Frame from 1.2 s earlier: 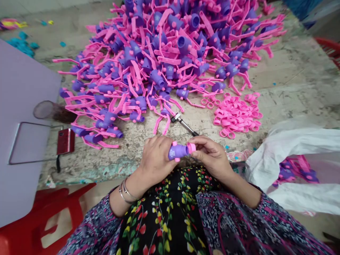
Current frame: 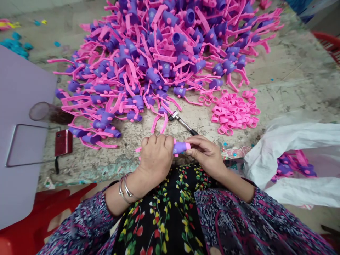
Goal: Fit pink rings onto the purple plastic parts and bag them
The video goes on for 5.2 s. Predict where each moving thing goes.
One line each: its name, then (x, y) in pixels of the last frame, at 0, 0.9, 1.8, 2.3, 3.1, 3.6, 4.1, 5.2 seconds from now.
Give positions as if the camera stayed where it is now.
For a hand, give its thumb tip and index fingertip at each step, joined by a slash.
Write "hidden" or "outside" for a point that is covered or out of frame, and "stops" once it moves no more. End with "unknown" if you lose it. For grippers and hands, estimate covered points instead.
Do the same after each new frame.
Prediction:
small pink ring: (188, 146) (187, 143) (187, 144) (186, 146) (188, 143) (187, 142) (183, 148) (185, 153)
left hand: (170, 146)/(169, 145) (171, 144)/(169, 141) (171, 141)/(169, 141) (170, 144)/(169, 145) (176, 147)/(170, 143) (175, 148)/(170, 143) (184, 153)/(175, 149) (183, 153)/(175, 146)
right hand: (186, 150)/(184, 143) (183, 148)/(183, 140) (185, 147)/(184, 142) (184, 150)/(182, 146) (185, 148)/(182, 138) (182, 150)/(183, 130) (184, 162)/(184, 138) (180, 161)/(179, 146)

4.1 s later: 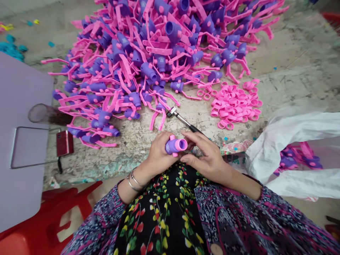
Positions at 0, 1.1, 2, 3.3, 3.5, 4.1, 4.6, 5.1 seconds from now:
purple plastic part with pink legs: (173, 146) (173, 148) (171, 148) (176, 148) (176, 152) (176, 150) (174, 149) (174, 150)
left hand: (182, 149)/(173, 146) (181, 149)/(173, 143) (176, 147)/(170, 141) (177, 149)/(173, 145) (177, 154)/(176, 149) (180, 156)/(177, 150) (177, 151)/(173, 147) (183, 154)/(174, 147)
right hand: (181, 158)/(180, 134) (177, 158)/(176, 142) (175, 159)/(174, 143) (178, 141)/(170, 127) (177, 148)/(167, 135) (190, 151)/(175, 126) (198, 146)/(187, 138) (180, 159)/(176, 144)

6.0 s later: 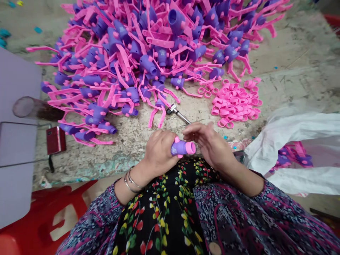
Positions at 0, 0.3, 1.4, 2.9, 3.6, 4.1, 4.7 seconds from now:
purple plastic part with pink legs: (179, 147) (183, 147) (184, 152) (169, 148) (171, 152) (170, 159) (168, 144)
small pink ring: (191, 147) (192, 146) (192, 151) (180, 147) hidden hidden (177, 142)
left hand: (184, 149)/(176, 145) (177, 148)/(175, 142) (177, 154)/(179, 146) (173, 145)/(168, 144) (177, 155)/(171, 152) (173, 165)/(169, 163) (177, 148)/(169, 143)
right hand: (208, 124)/(182, 134) (194, 112)/(172, 127) (184, 123)/(173, 133) (174, 153)/(175, 139) (173, 152)/(164, 141) (175, 162)/(163, 150) (179, 151)/(179, 135)

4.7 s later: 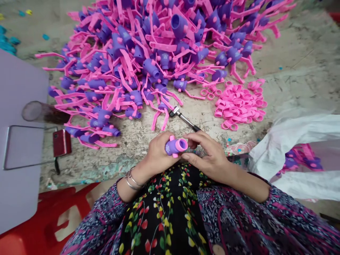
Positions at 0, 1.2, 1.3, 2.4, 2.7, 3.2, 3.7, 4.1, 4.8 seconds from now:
purple plastic part with pink legs: (173, 147) (176, 153) (176, 154) (178, 145) (178, 147) (172, 144) (172, 146) (175, 146) (175, 149)
small pink ring: (182, 145) (186, 154) (187, 155) hidden hidden (182, 141) (183, 145) (186, 145) (187, 150)
left hand: (181, 151)/(173, 146) (184, 158)/(175, 152) (184, 158)/(175, 153) (176, 146)/(174, 144) (180, 150)/(177, 145) (176, 144)/(172, 140) (178, 144)/(171, 142) (180, 144)/(172, 142) (186, 151)/(175, 146)
right hand: (184, 155)/(184, 138) (185, 163)/(181, 153) (185, 164)/(181, 153) (185, 140)/(178, 131) (184, 141)/(178, 132) (204, 140)/(194, 130) (191, 150)/(189, 142) (182, 154)/(186, 142) (185, 158)/(181, 148)

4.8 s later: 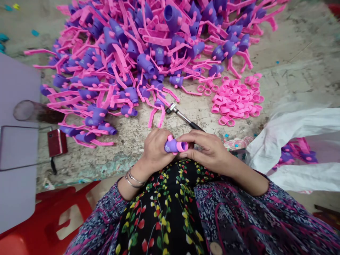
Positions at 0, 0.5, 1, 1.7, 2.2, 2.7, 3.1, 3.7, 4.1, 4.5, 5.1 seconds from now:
purple plastic part with pink legs: (171, 146) (172, 145) (174, 146) (178, 142) (178, 136) (177, 133) (171, 135) stops
small pink ring: (182, 147) (182, 145) (185, 146) hidden hidden (187, 129) (187, 127) (187, 128) (186, 129) (183, 133) (182, 133)
left hand: (182, 147)/(172, 143) (180, 146)/(171, 143) (180, 147)/(173, 145) (174, 140)/(173, 141) (170, 135)/(170, 135) (174, 135)/(168, 133) (168, 138)/(164, 132) stops
right hand: (180, 155)/(176, 145) (179, 153)/(176, 143) (181, 151)/(180, 144) (185, 133)/(178, 129) (186, 126)/(179, 121) (188, 119)/(184, 117) (190, 118)/(184, 122) (190, 128)/(186, 124) (189, 127)/(185, 127) (186, 131)/(184, 130) (185, 132)/(182, 128)

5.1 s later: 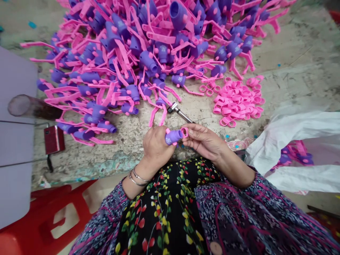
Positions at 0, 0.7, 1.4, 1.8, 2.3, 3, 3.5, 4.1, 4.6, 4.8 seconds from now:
purple plastic part with pink legs: (172, 137) (172, 137) (173, 141) (174, 141) (177, 142) (178, 144) (177, 143) (173, 144) (170, 145) (170, 146)
small pink ring: (184, 132) (182, 133) (187, 135) (188, 135) (189, 135) (192, 138) (187, 142) (185, 143) stops
left hand: (170, 139)/(167, 134) (171, 140)/(167, 134) (176, 141)/(170, 139) (178, 141)/(171, 139) (177, 142)/(173, 138) (181, 143)/(173, 141) (181, 144)/(173, 140) (178, 146)/(171, 142) (177, 147)/(170, 144) (179, 149)/(170, 144)
right hand: (188, 132)/(184, 128) (182, 142)/(181, 128) (186, 141)/(186, 136) (188, 139)/(189, 133) (190, 137)/(190, 131) (193, 142)/(192, 133) (188, 146)/(184, 139) (188, 148)/(182, 141) (186, 148)/(182, 143) (186, 148)/(180, 144)

